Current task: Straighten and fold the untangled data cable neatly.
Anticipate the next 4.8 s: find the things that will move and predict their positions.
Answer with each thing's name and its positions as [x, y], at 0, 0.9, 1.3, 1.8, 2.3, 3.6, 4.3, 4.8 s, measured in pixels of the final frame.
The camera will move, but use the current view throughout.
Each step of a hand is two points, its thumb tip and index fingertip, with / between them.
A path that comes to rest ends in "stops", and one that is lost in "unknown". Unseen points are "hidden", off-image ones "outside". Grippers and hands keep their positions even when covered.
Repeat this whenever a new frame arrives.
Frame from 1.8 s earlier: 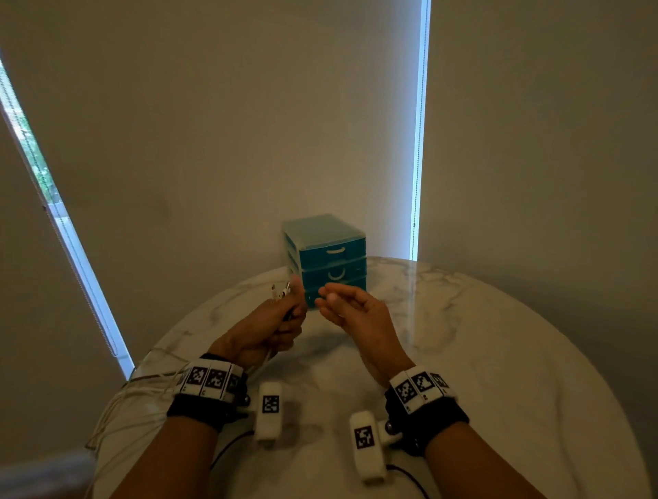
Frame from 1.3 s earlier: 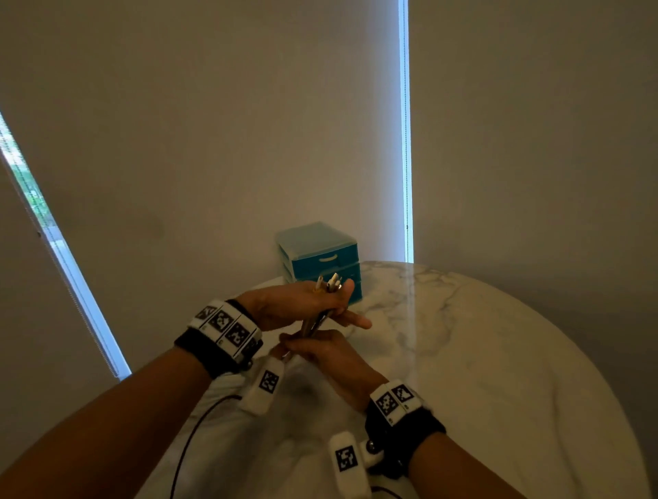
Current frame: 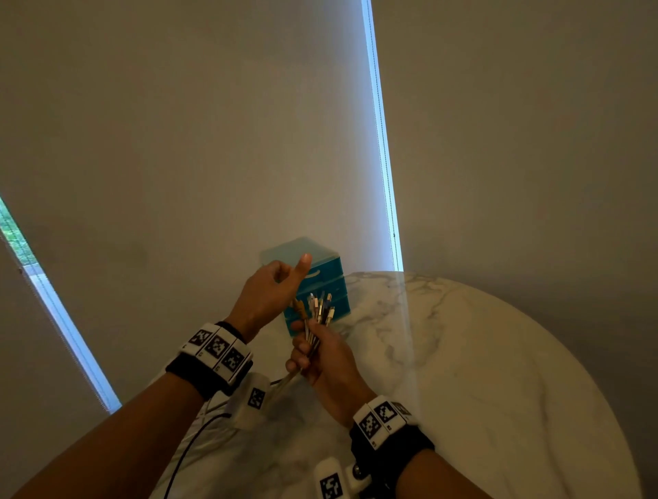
bundle of white and black data cables: [311, 334] [306, 350] [302, 361] [305, 349] [315, 338] [318, 337] [306, 404] [332, 360]
left hand: [308, 256]/[298, 281] [300, 285]/[297, 284] [303, 300]/[310, 296] [318, 295]/[317, 289] [328, 269]/[338, 302] [337, 286]/[343, 305] [363, 315]/[371, 341] [336, 324]/[331, 384]
right hand: [310, 323]/[291, 330] [314, 318]/[294, 324] [319, 319]/[301, 321] [311, 322]/[294, 326] [312, 323]/[296, 332] [312, 332]/[310, 339] [322, 351]/[321, 347] [347, 309]/[362, 326]

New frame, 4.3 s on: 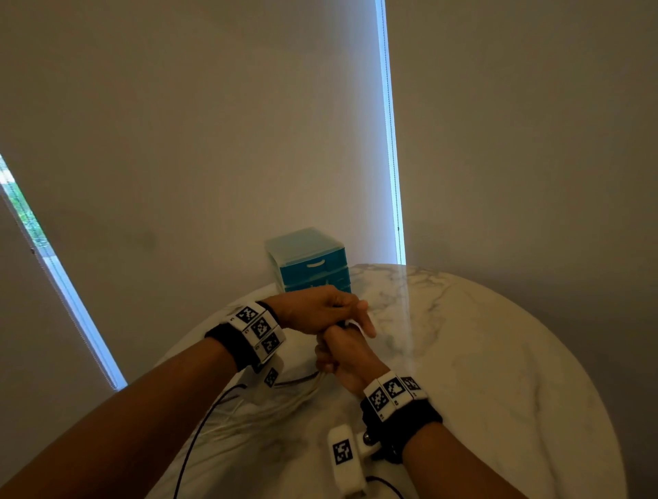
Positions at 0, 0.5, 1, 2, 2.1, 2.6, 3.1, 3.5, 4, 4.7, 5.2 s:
bundle of white and black data cables: [308, 385] [334, 345] [349, 335] [357, 325] [354, 329] [368, 345] [371, 340] [342, 325] [309, 320] [313, 329] [296, 348]
left hand: [366, 302]/[372, 327] [340, 311]/[333, 368] [338, 321]/[316, 357] [350, 319]/[334, 346] [333, 329]/[309, 354] [337, 327]/[313, 342] [347, 328]/[336, 346] [342, 314]/[330, 343] [260, 341]/[259, 342] [276, 323]/[273, 332] [218, 266]/[210, 287]
right hand: [324, 336]/[324, 332] [350, 297]/[364, 313] [400, 287]/[399, 307] [371, 303]/[386, 310] [386, 298]/[392, 297] [414, 328]/[412, 320] [396, 310]/[414, 329] [349, 312]/[365, 324] [391, 290]/[395, 290] [414, 294]/[416, 292] [409, 300]/[418, 317]

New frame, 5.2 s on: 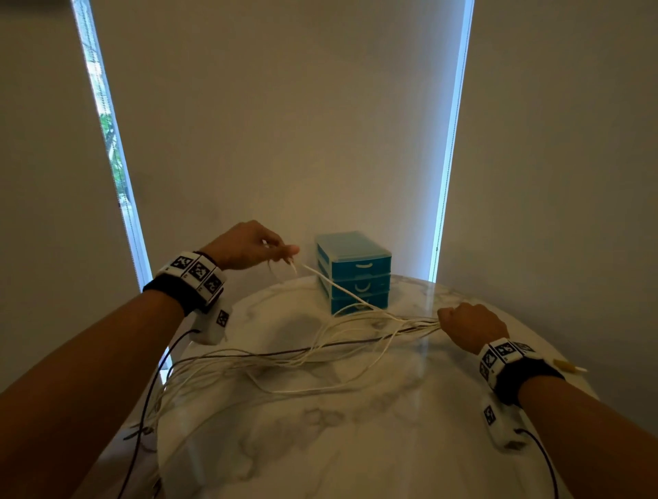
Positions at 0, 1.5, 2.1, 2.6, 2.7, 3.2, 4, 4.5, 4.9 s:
bundle of white and black data cables: [344, 334] [389, 255] [422, 339] [455, 338] [450, 340] [396, 316] [370, 290] [367, 300] [385, 307]
left hand: [296, 250]/[283, 265] [340, 225]/[309, 254] [369, 317]/[346, 328] [406, 307]/[379, 325] [397, 306]/[371, 325] [391, 296]/[378, 325] [304, 278]/[304, 290] [316, 303]/[286, 321] [317, 331]/[306, 284]
right hand: [449, 315]/[456, 332] [471, 277]/[461, 256] [501, 347]/[518, 358] [537, 347]/[541, 354] [531, 350]/[533, 344] [402, 293]/[401, 334] [470, 290]/[470, 278] [478, 298]/[476, 301] [474, 296]/[473, 291]

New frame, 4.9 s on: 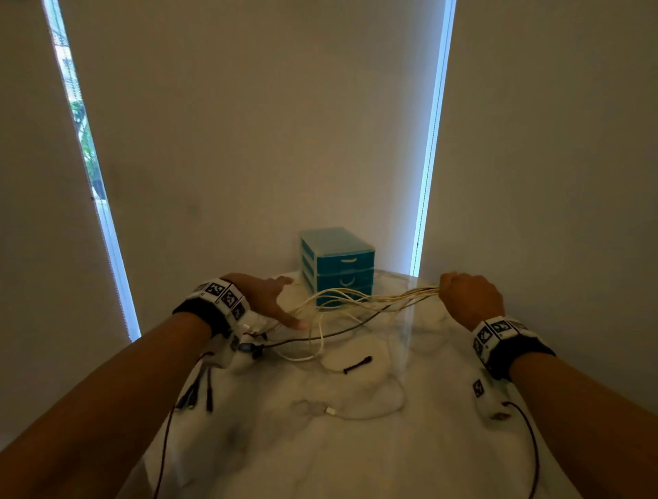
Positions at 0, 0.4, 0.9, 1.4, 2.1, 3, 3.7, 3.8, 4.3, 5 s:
bundle of white and black data cables: [370, 300] [404, 286] [355, 273] [330, 295] [382, 287] [377, 279] [386, 284] [392, 283] [403, 302] [378, 330]
left hand: [305, 325]/[292, 280] [413, 300]/[405, 315] [329, 245]/[300, 256] [245, 262]/[232, 273] [369, 281]/[359, 295] [362, 242]/[351, 259] [360, 273]/[368, 301] [370, 280]/[376, 305] [390, 295]/[384, 322] [403, 290]/[406, 284]
right hand: [454, 289]/[453, 284] [443, 273]/[443, 269] [397, 296]/[400, 301] [434, 310]/[446, 326] [403, 278]/[410, 287] [384, 292]/[391, 314] [418, 277]/[398, 288] [421, 276]/[402, 289] [388, 278]/[369, 294] [384, 308]/[386, 319]

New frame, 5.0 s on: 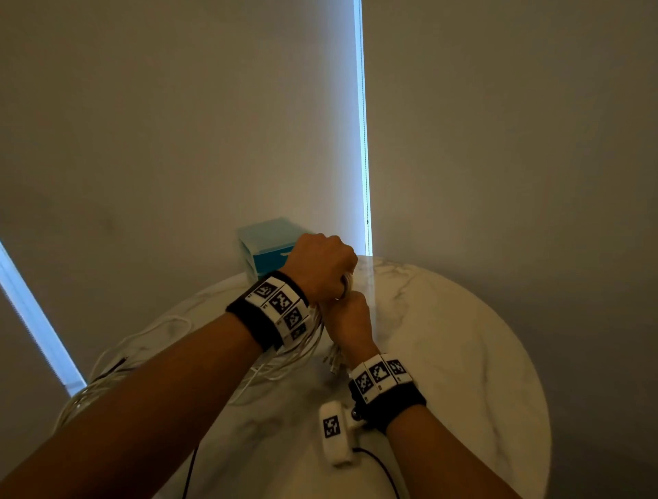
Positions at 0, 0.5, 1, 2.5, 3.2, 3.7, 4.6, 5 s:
bundle of white and black data cables: [321, 324] [325, 291] [319, 296] [327, 312] [335, 315] [341, 313] [355, 287] [306, 336]
left hand: [341, 276]/[345, 269] [319, 251]/[319, 254] [319, 254]/[323, 260] [330, 341]/[320, 347] [303, 321]/[284, 326] [322, 314]/[289, 343] [304, 321]/[280, 347] [311, 302]/[300, 300]
right hand: [326, 298]/[327, 311] [295, 310]/[303, 319] [293, 296]/[292, 327] [341, 273]/[326, 302] [320, 287]/[330, 307] [336, 282]/[337, 308] [340, 270]/[338, 296] [303, 272]/[280, 285]

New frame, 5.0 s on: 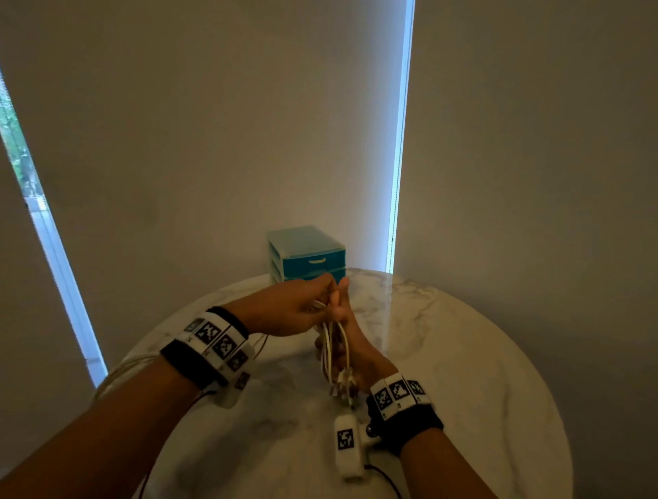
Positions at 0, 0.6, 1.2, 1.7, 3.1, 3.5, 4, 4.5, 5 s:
bundle of white and black data cables: [332, 345] [323, 358] [330, 350] [338, 317] [328, 313] [337, 312] [335, 314] [366, 309] [391, 321]
left hand: [342, 312]/[330, 309] [338, 321]/[336, 307] [330, 315]/[330, 314] [336, 294]/[336, 285] [336, 298]/[361, 301] [336, 294]/[367, 300] [331, 288]/[341, 290] [372, 295]/[379, 274] [366, 299]/[352, 318]
right hand: [336, 282]/[311, 292] [306, 364]/[298, 369] [317, 352]/[314, 350] [325, 336]/[325, 341] [286, 316]/[288, 332] [299, 319]/[302, 332] [310, 325]/[324, 342] [346, 316]/[338, 328] [382, 293]/[370, 312]

